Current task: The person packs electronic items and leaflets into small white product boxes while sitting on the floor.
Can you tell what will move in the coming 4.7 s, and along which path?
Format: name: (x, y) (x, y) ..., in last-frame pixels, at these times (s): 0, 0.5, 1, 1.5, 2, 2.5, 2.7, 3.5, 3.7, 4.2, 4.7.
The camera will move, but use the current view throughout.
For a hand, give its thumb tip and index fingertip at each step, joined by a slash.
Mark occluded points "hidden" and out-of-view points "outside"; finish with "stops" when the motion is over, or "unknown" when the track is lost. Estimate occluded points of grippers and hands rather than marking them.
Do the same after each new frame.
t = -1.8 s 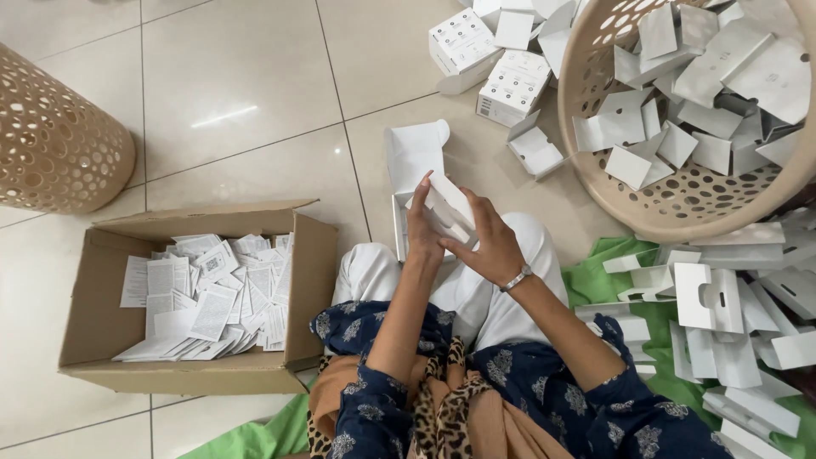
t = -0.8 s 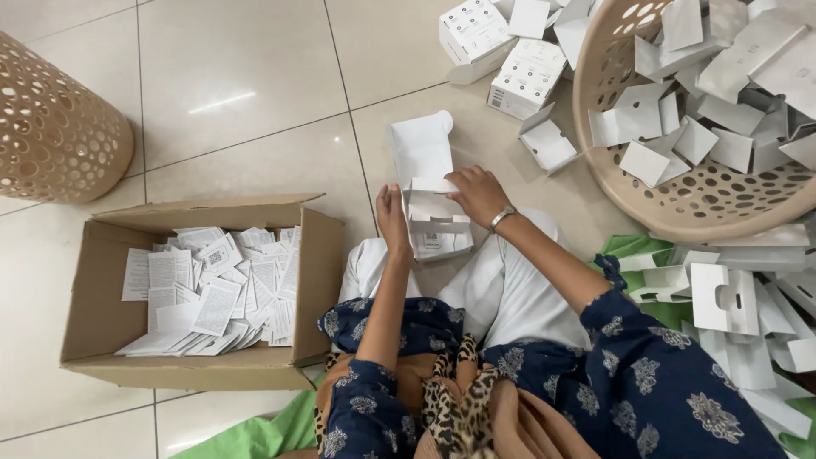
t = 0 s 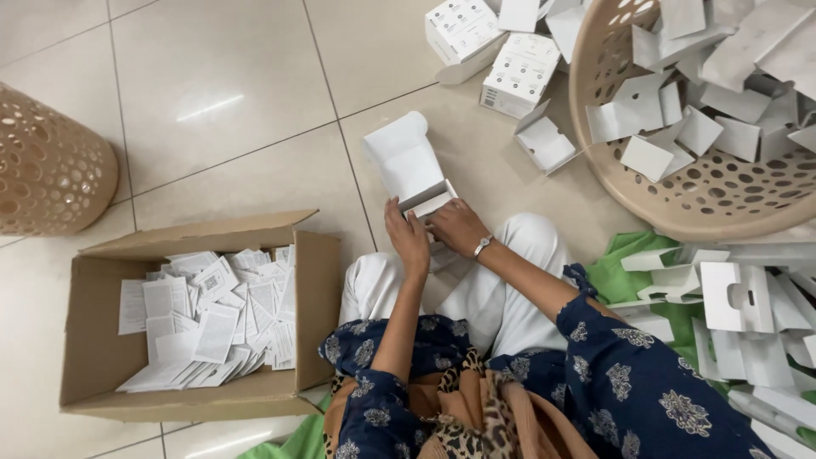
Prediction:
white product box with QR code lid: (421, 199) (416, 217) (416, 217) (416, 217) (416, 217) (416, 217) (416, 217) (410, 219) (412, 217) (419, 215) (434, 227)
folded white cardboard insert: (432, 208) (463, 243) (463, 243) hidden hidden hidden hidden hidden hidden hidden hidden
white cardboard insert with hole: (546, 143) (519, 142) (453, 171) (446, 212) (430, 222) (422, 235) (423, 238) (426, 244) (424, 242) (426, 235) (430, 233)
left hand: (411, 211)/(397, 197) (460, 193)/(451, 176) (430, 172)/(427, 174) (418, 200)/(419, 203) (397, 207)/(400, 212) (391, 214)/(399, 212) (392, 218)/(401, 213) (402, 231)/(410, 219) (393, 211)/(391, 201) (370, 194)/(389, 188) (379, 190)/(398, 182)
right hand: (432, 228)/(437, 226) (537, 165)/(530, 151) (487, 202)/(480, 194) (448, 182)/(435, 171) (437, 198)/(423, 186) (435, 219)/(424, 204) (435, 215)/(430, 203) (437, 223)/(430, 212) (428, 235)/(432, 201) (436, 254)/(422, 215) (452, 235)/(450, 222)

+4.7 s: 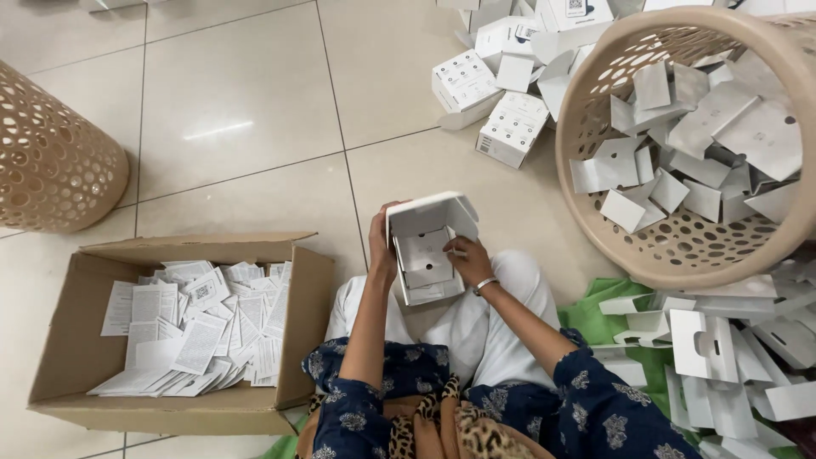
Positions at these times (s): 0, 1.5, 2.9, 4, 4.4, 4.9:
white product box with QR code lid: (430, 249) (443, 264) (450, 217) outside stops
white cardboard insert with flaps: (608, 167) (608, 167) (608, 167) (608, 167) (608, 167) (594, 190)
left hand: (382, 209)/(400, 203) (422, 243)/(403, 236) (385, 238)/(401, 226) (402, 226)/(415, 209) (516, 211)/(524, 198) (543, 236)/(548, 227)
right hand: (445, 260)/(444, 247) (469, 225)/(463, 233) (475, 212)/(463, 211) (370, 173)/(375, 183) (548, 146)/(562, 137) (595, 199)/(657, 166)

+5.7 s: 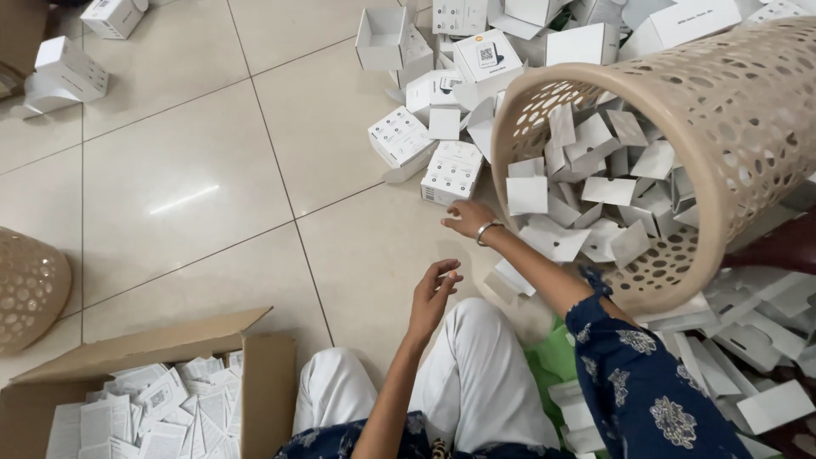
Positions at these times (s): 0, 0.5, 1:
white product box with printed icons: (451, 172) (443, 171) (382, 245)
left hand: (453, 274)/(455, 264) (404, 268)/(407, 259) (402, 284)/(377, 287)
right hand: (445, 224)/(454, 213) (454, 194)/(462, 141) (397, 279)/(395, 214)

